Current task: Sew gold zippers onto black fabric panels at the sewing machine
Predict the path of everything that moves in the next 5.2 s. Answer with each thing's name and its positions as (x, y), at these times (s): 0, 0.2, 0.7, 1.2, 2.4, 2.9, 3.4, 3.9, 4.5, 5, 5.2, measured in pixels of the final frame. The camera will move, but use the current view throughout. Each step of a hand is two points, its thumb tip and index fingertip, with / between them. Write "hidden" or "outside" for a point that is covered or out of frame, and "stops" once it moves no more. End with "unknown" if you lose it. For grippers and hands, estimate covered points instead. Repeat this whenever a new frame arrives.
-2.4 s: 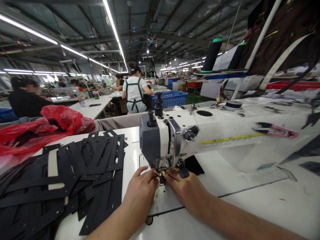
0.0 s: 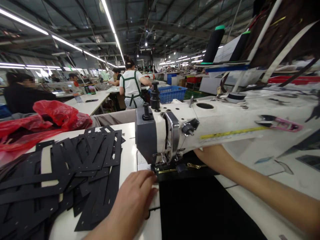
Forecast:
black fabric panel with gold zipper and trim: (193, 193) (194, 191) (195, 186) (198, 187) (192, 184) (193, 180) (186, 206) (184, 220) (187, 231) (197, 222) (193, 216)
left hand: (155, 186)/(160, 181) (153, 180)/(159, 177) (155, 186)/(160, 182) (153, 184)/(161, 178) (154, 176)/(157, 177) (151, 174)/(156, 174) (153, 212)/(162, 204) outside/(169, 219) (175, 190)/(178, 191) outside (155, 235)/(174, 227)
right hand: (188, 146)/(187, 145) (181, 197)/(174, 197) (166, 193)/(161, 192) (167, 182)/(160, 176) (167, 176)/(161, 174) (168, 174)/(164, 168) outside outside/(204, 238) (203, 234)/(183, 222) (191, 172)/(186, 169) (198, 161)/(188, 163)

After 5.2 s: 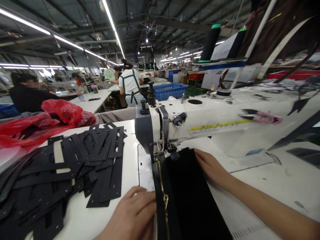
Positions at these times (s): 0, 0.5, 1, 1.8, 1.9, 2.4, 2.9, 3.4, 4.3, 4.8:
black fabric panel with gold zipper and trim: (185, 195) (186, 189) (187, 186) (183, 183) (183, 184) (183, 181) (182, 180) (184, 180) (184, 184) (182, 177)
left hand: (152, 208)/(168, 203) (155, 182)/(161, 182) (154, 188)/(159, 183) (153, 184)/(164, 178) (154, 184)/(164, 178) (152, 183)/(163, 175) (151, 189)/(164, 178) (164, 224)/(169, 211) (164, 220)/(171, 218) (163, 208)/(170, 210)
right hand: (191, 151)/(184, 154) (189, 156)/(180, 146) (185, 149)/(183, 148) (168, 176)/(160, 164) (169, 176)/(159, 165) (168, 173)/(159, 163) (174, 200)/(175, 200) (178, 212)/(174, 221) (173, 214)/(164, 194) (172, 196)/(162, 180)

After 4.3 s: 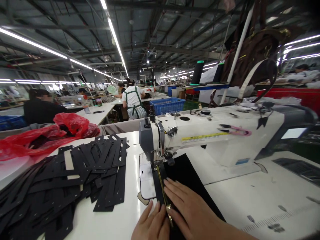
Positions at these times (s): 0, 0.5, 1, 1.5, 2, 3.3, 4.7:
black fabric panel with gold zipper and trim: (181, 189) (179, 183) (176, 176) (177, 168) (177, 166) (177, 166) (179, 165)
left hand: (164, 221)/(170, 221) (163, 210)/(169, 214) (160, 192)/(164, 194) (159, 177)/(160, 182) (159, 177)/(159, 180) (157, 178)/(160, 180) (152, 179)/(159, 180)
right hand: (171, 213)/(163, 197) (171, 200)/(162, 186) (166, 182)/(159, 173) (163, 173)/(156, 171) (162, 171)/(156, 171) (160, 165)/(159, 166) (166, 179)/(158, 176)

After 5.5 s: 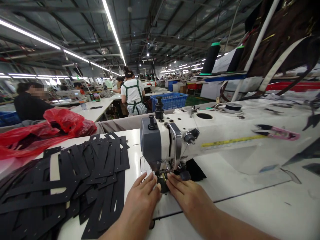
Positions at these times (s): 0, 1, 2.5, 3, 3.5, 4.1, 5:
black fabric panel with gold zipper and trim: (185, 171) (184, 170) (195, 204) (195, 199) (203, 209) (197, 204) (196, 200)
left hand: (160, 192)/(163, 189) (160, 182)/(162, 183) (168, 238)/outside (220, 235)/(228, 226) (157, 194)/(161, 184) (159, 191)/(164, 188) (158, 190)/(164, 187)
right hand: (177, 187)/(166, 182) (174, 179)/(165, 181) unknown

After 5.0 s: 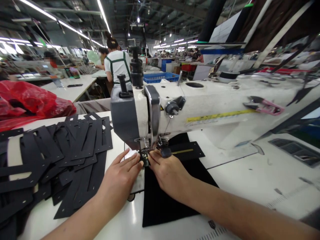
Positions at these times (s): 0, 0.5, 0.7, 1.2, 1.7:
left hand: (138, 169)/(145, 166) (141, 165)/(145, 163) (140, 163)/(145, 162) (139, 159)/(143, 161) (139, 162)/(144, 161)
right hand: (154, 166)/(146, 159) (154, 161)/(145, 162) (153, 159)/(147, 163) stops

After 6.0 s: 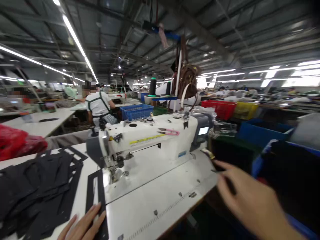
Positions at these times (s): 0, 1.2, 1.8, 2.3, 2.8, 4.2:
black fabric panel with gold zipper: hidden (137, 186) (135, 195) (140, 204) (143, 209) (143, 210)
black slotted zipper trim strip: hidden (94, 200) (94, 200) (94, 200) (97, 233) (106, 233)

